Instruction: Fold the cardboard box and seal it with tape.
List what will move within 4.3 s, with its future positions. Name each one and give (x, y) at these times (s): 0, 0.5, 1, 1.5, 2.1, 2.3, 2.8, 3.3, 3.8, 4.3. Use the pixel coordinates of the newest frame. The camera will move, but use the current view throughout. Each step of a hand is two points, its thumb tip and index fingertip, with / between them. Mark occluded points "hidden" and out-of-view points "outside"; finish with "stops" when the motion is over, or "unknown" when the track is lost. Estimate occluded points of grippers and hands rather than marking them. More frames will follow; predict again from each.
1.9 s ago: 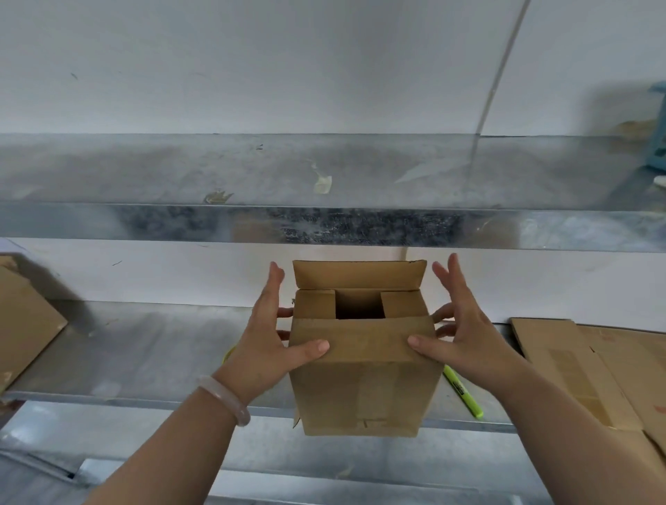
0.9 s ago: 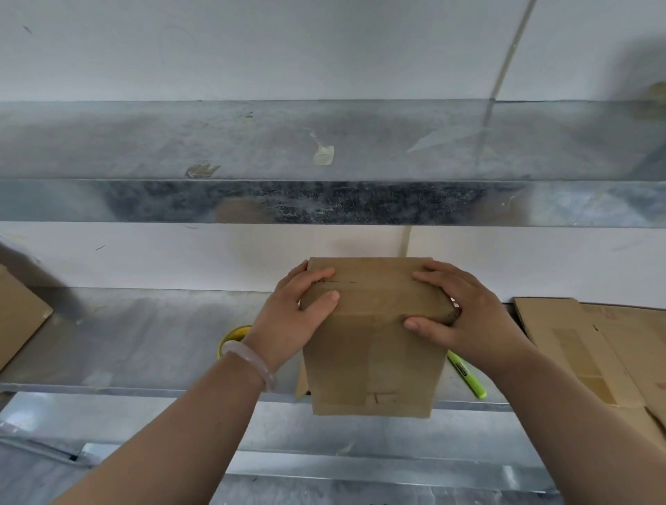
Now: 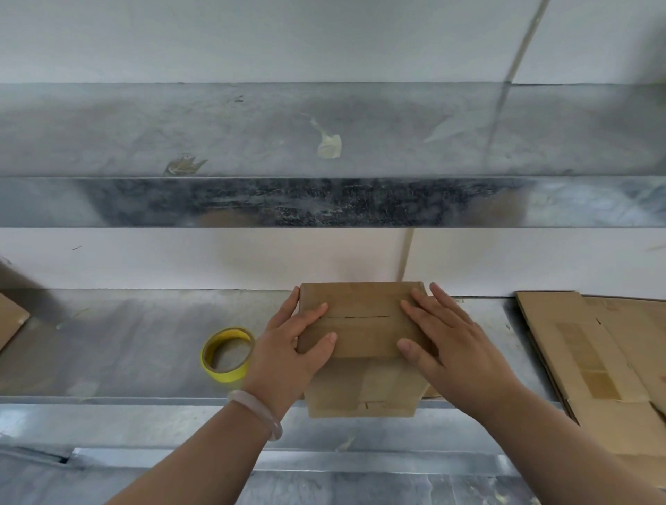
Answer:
yellow tape roll: (228, 354) (227, 351) (317, 286) (384, 309) (390, 310) (391, 304) (372, 298) (385, 298) (369, 300) (397, 303)
left hand: (334, 338)/(332, 309) (262, 361)/(249, 331) (309, 276)/(324, 272) (383, 284)/(391, 296) (400, 279)/(387, 293) (391, 271)/(367, 294) (375, 279)/(368, 282) (395, 286)/(368, 292) (363, 281)/(357, 291) (392, 291)/(376, 301)
right hand: (398, 341)/(399, 295) (390, 338)/(383, 295) (388, 339)/(385, 298) (404, 290)/(398, 307) (421, 265)/(421, 285) (411, 280)/(413, 295) (424, 279)/(429, 289) (449, 289)/(452, 296) (454, 290)/(454, 295) (440, 320)/(435, 326)

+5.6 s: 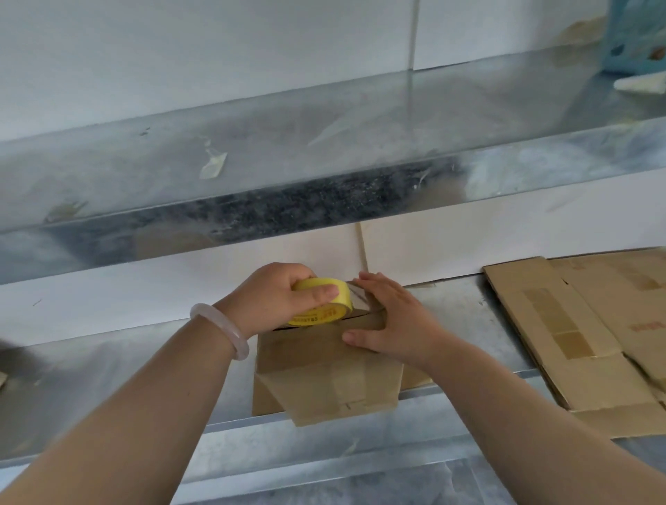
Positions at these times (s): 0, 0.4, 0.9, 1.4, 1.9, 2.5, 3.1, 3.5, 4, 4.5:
small brown cardboard box: (331, 359) (330, 353) (331, 348) (334, 349) (331, 348) (331, 353) (324, 350) (319, 348) (315, 345) (311, 342)
yellow tape roll: (318, 302) (286, 306) (286, 303) (287, 306) (282, 309) (274, 313) (212, 334) (230, 352) stops
left hand: (341, 283)/(316, 303) (311, 287)/(289, 299) (310, 282)/(296, 287) (318, 288)/(296, 295) (305, 298)/(287, 298) (286, 306)/(272, 303) (233, 316)/(225, 321) (252, 326)/(245, 339) (255, 328)/(251, 344) (241, 330)/(241, 327)
right hand: (342, 335)/(352, 274) (347, 332)/(352, 281) (349, 362)/(347, 276) (348, 340)/(345, 282) (348, 357)/(343, 280) (348, 372)/(342, 277) (344, 363)/(344, 278) (346, 362)/(340, 276) (304, 365)/(299, 309) (281, 373)/(286, 321)

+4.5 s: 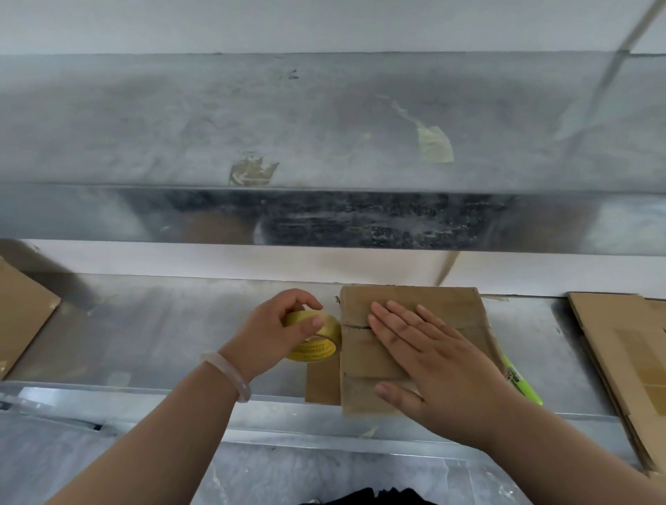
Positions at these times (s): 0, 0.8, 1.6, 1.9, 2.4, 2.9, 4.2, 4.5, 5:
small brown cardboard box: (408, 349) (414, 349) (417, 349) (420, 348) (420, 349) (415, 346) (427, 358) stops
yellow tape roll: (311, 335) (309, 337) (288, 343) (280, 351) (287, 352) (306, 349) (309, 363) (304, 370) (303, 368)
green utility knife: (519, 380) (519, 380) (519, 380) (519, 380) (519, 380) (519, 380) (526, 337) (351, 382) (329, 359)
left hand: (323, 316)/(321, 311) (324, 343)/(324, 325) (312, 342)/(307, 319) (306, 357)/(308, 318) (311, 348)/(311, 325) (322, 340)/(322, 340) (327, 349)/(329, 354) (320, 355)/(325, 351) (317, 355)/(317, 357)
right hand: (374, 377)/(373, 317) (330, 361)/(343, 306) (323, 370)/(332, 304) (325, 369)/(333, 305) (332, 363)/(333, 313) (317, 367)/(330, 303) (519, 384)/(514, 345) (370, 410)/(349, 355) (360, 407)/(337, 343)

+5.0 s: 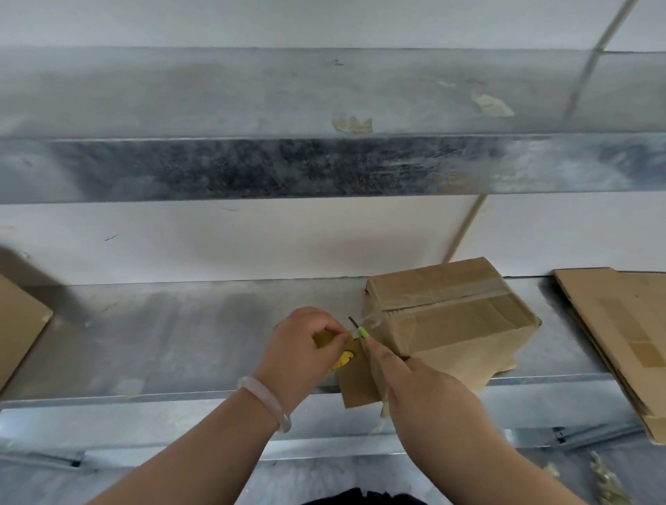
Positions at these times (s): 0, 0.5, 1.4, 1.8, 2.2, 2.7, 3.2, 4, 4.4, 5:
small brown cardboard box: (445, 328) (445, 328) (445, 328) (465, 330) (459, 332) (448, 333) (452, 334) (463, 322) (432, 313) (440, 314)
yellow tape roll: (334, 349) (314, 316) (289, 339) stops
green utility knife: (363, 334) (364, 356) (523, 321) hidden hidden hidden (593, 327) stops
left hand: (348, 334)/(348, 336) (323, 309)/(321, 312) (365, 315)/(353, 282) (422, 285)/(374, 280) (436, 289)/(387, 274) (400, 291)/(370, 284) (391, 310)/(374, 287) (505, 367)/(450, 290) (447, 382)/(420, 336) (297, 368)/(299, 358)
right hand: (396, 377)/(369, 318) (392, 392)/(364, 336) (530, 322)/(521, 299) (494, 282)/(485, 281) (479, 283)/(495, 281) (499, 282)/(487, 290) (560, 333)/(509, 310) (549, 349)/(522, 275) (502, 365)/(470, 307) (491, 345)/(457, 296)

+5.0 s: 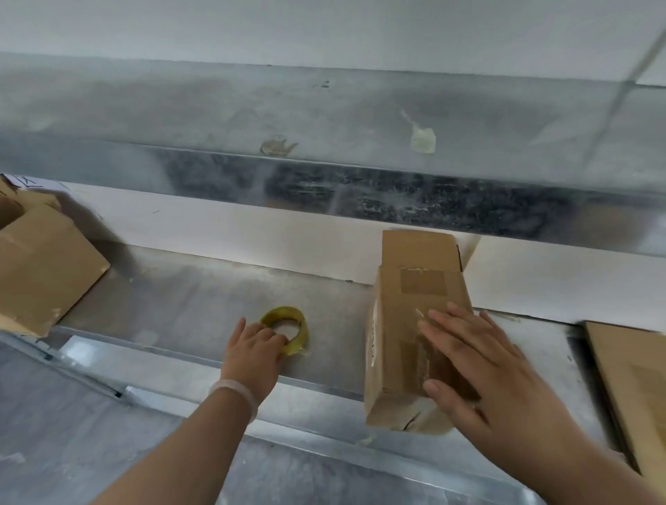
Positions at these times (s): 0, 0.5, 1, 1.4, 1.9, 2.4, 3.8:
yellow tape roll: (283, 330) (337, 308) (329, 349) (342, 369) (344, 391) (343, 391) (354, 369)
left hand: (281, 358)/(285, 350) (350, 340)/(355, 308) (339, 334)/(315, 346) (357, 365)/(344, 355) (353, 393)/(320, 396) (380, 404)/(324, 399) (381, 382)/(337, 379)
right hand: (428, 377)/(418, 322) (360, 315)/(362, 317) (432, 311)/(432, 319) (440, 348)/(447, 355) (506, 364)/(506, 375) (527, 390)/(530, 399) (486, 390)/(464, 352)

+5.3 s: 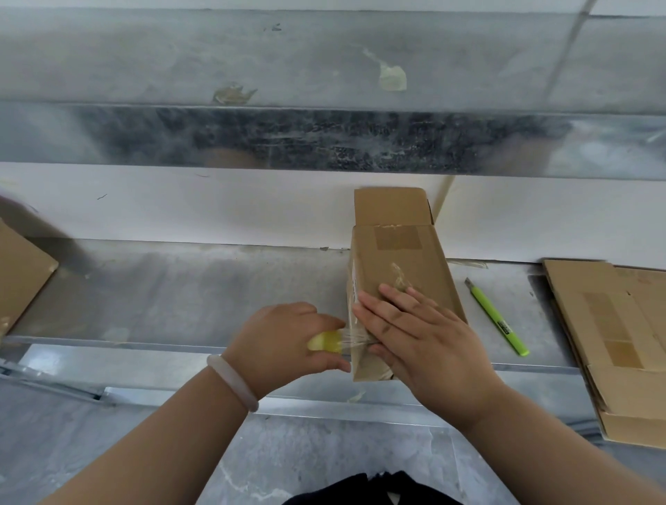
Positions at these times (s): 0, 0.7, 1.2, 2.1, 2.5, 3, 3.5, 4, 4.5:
small brown cardboard box: (399, 286) (400, 286) (408, 294) (408, 294) (408, 294) (408, 294) (408, 294) (408, 294) (413, 287)
yellow tape roll: (326, 342) (311, 341) (334, 355) (318, 360) (312, 360) (314, 347) (301, 332) (292, 321) (310, 322)
green utility knife: (496, 318) (496, 318) (496, 318) (363, 385) (330, 364) (353, 358) (535, 339) (480, 321) hidden
left hand: (359, 366)/(348, 319) (334, 349)/(334, 328) (344, 347)/(347, 348) (332, 351)/(330, 352) (330, 347)/(328, 349) (327, 332)/(325, 335) (296, 311)/(297, 313) (313, 333)/(315, 319) (383, 313)/(365, 280)
right hand: (375, 338)/(361, 303) (377, 337)/(363, 303) (496, 304)/(505, 292) (375, 424)/(360, 372) (353, 407)/(355, 362) (371, 394)/(364, 337) (528, 367)/(535, 345) (489, 336)/(490, 308) (538, 301)/(493, 282)

